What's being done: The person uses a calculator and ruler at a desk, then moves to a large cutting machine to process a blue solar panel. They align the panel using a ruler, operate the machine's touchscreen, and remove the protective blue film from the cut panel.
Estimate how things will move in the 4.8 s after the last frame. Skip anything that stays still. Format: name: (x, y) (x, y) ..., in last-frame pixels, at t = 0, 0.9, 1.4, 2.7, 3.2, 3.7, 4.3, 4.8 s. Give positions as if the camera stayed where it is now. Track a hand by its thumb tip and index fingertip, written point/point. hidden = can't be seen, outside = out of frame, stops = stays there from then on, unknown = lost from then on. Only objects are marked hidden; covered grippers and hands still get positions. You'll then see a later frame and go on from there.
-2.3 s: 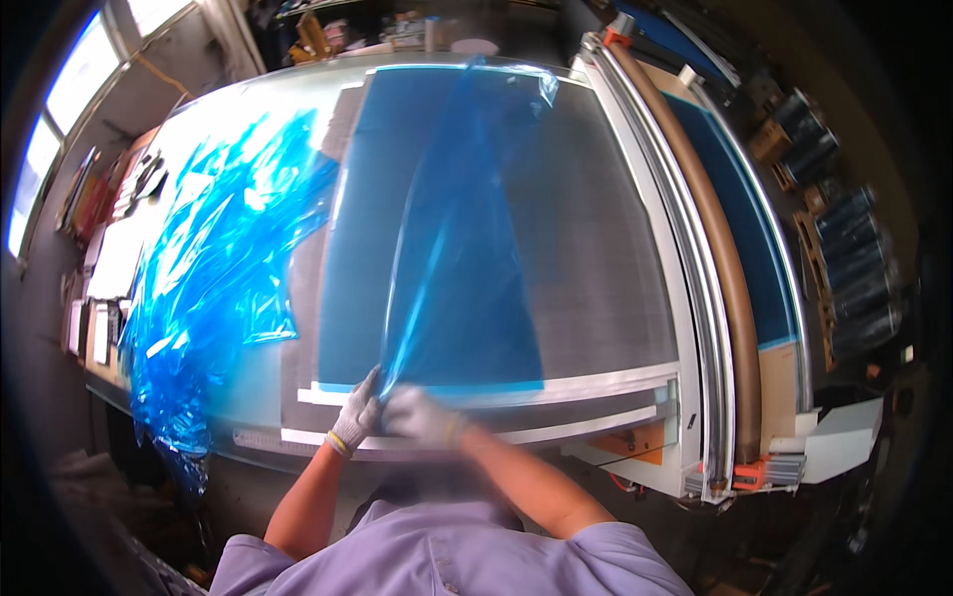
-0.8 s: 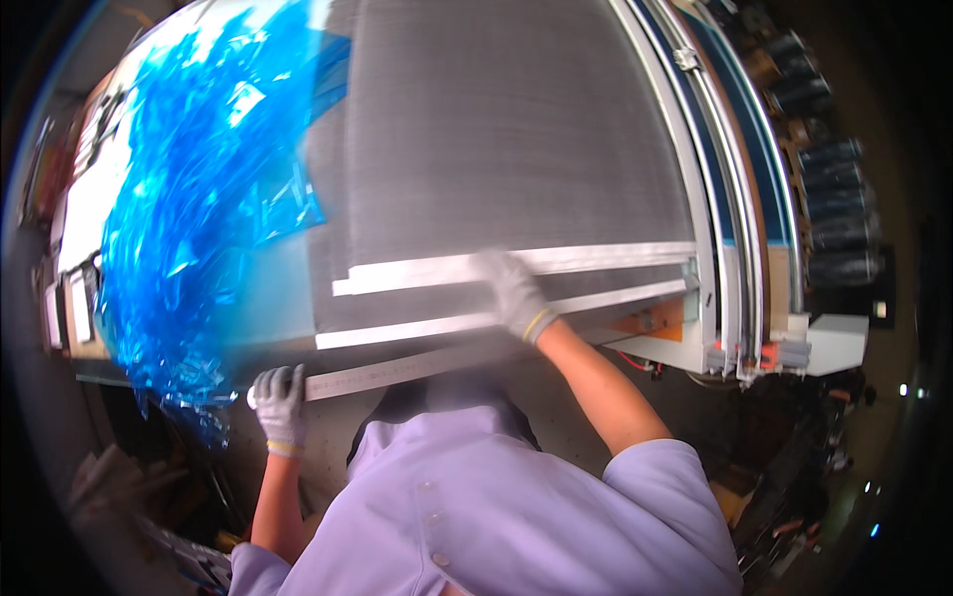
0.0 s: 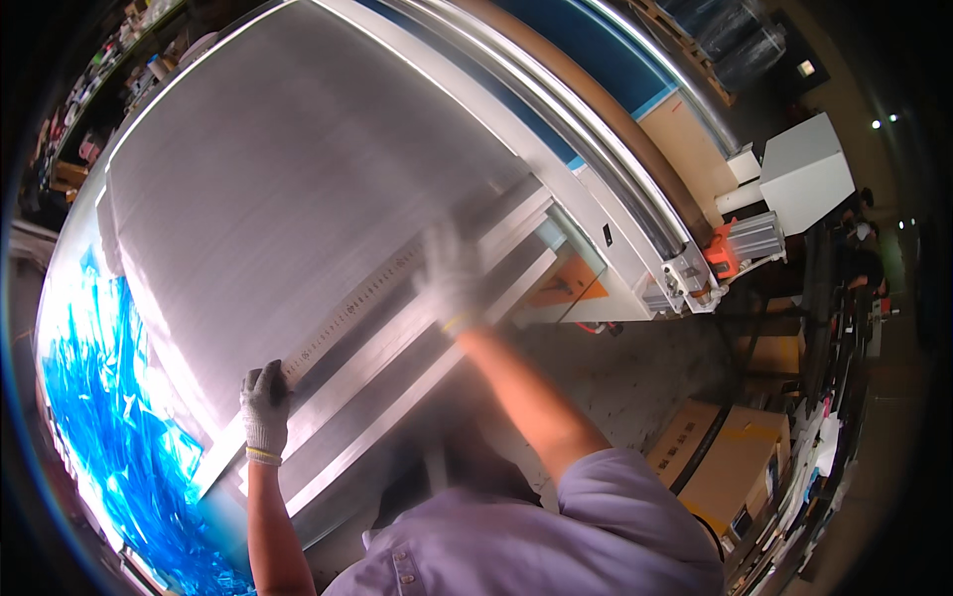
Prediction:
long steel ruler: (365, 295) (386, 282) (378, 292) (314, 365) (323, 357) (342, 364) (392, 383) (350, 423)
left hand: (285, 396)/(278, 365) (267, 400)/(261, 370) (270, 397)/(263, 371) (213, 482)/(193, 470) (213, 474)/(193, 462) (217, 470)/(206, 474) (291, 556)/(277, 540) (231, 540)/(226, 533)
right hand: (411, 276)/(431, 221) (490, 227)/(512, 194) (485, 227)/(511, 197) (393, 281)/(395, 245) (310, 367)/(296, 340) (313, 362)/(306, 337) (345, 438)/(317, 417) (348, 474)/(322, 449)

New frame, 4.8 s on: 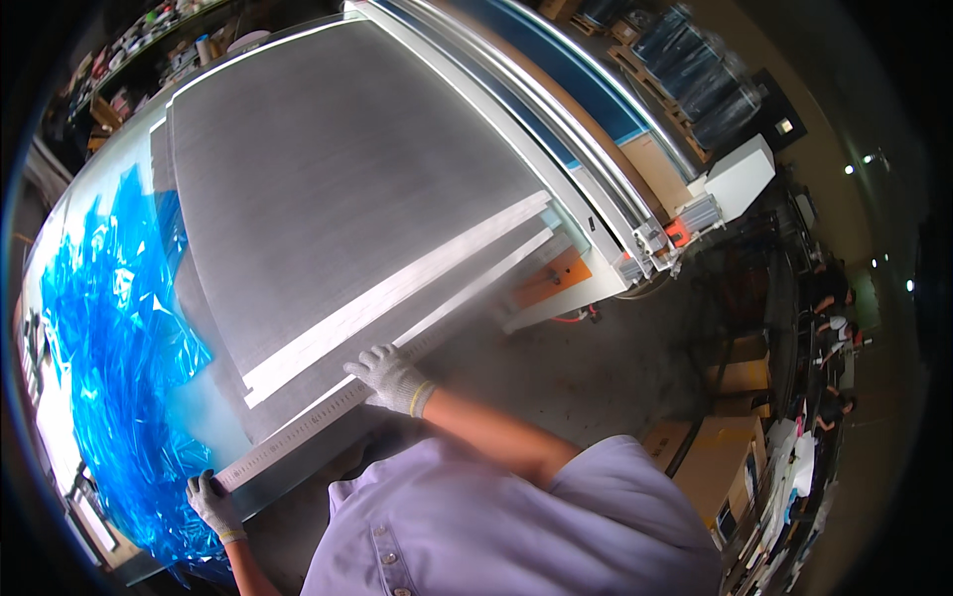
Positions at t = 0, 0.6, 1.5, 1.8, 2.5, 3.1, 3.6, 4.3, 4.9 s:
long steel ruler: (345, 398) (405, 360) (364, 358) stops
crumpled pile of blue film: (122, 365) (122, 365) (122, 365) (122, 365) (122, 365) (122, 365) (135, 412) (141, 326) (105, 383)
left hand: (211, 483)/(208, 473) (275, 457)/(257, 443) (612, 252)/(614, 261) (618, 250)/(611, 244) (615, 251)/(616, 239) (243, 480)/(236, 476) (235, 503)/(192, 529) (185, 381)/(187, 373) (142, 488)/(141, 480)
right hand: (366, 401)/(348, 366) (528, 295)/(534, 294) (644, 236)/(651, 236) (639, 239)/(647, 228) (623, 242)/(616, 238) (578, 230)/(579, 231) (467, 235)/(475, 224) (259, 301)/(241, 268) (182, 392)/(177, 378)

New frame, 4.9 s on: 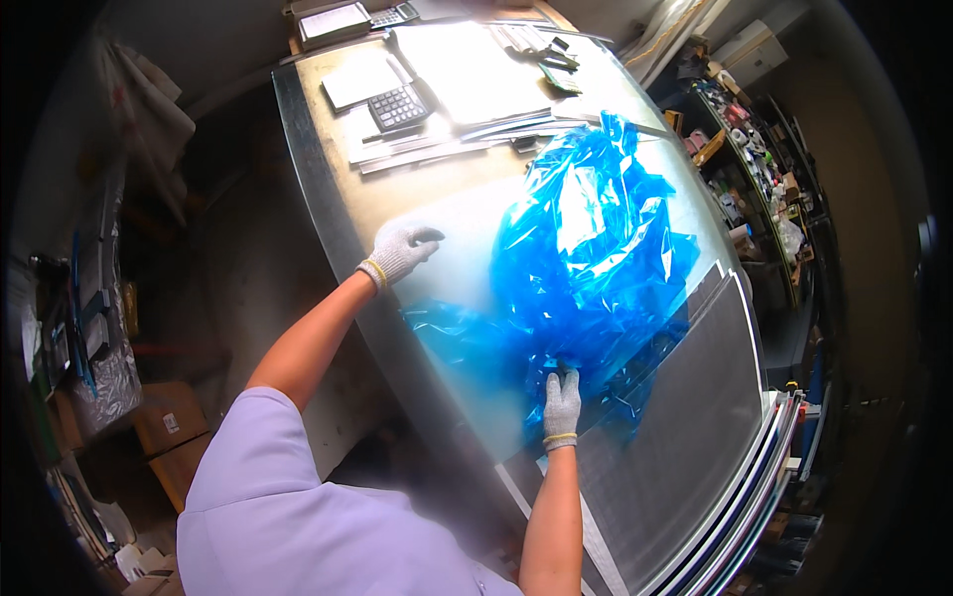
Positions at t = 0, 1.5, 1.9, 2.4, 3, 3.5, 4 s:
small cutter blade: (561, 368) (560, 365) (539, 349) (462, 292) (465, 313) (438, 311) (448, 315)
flat gray sharpening stone: hidden (538, 154) (487, 165) (446, 280) (438, 317) (430, 288) (427, 227)
left hand: (436, 246)/(440, 241) (540, 160)/(532, 149) (486, 166)/(485, 171) (462, 274)/(451, 301) (457, 301)/(437, 321) (445, 295)/(430, 302) (437, 226)/(411, 215)
right hand: (554, 375)/(561, 362) (552, 377)/(559, 369) (535, 362)/(537, 346) (455, 300)/(453, 301) (429, 327)/(439, 333) (442, 313)/(432, 315) (457, 322)/(446, 324)

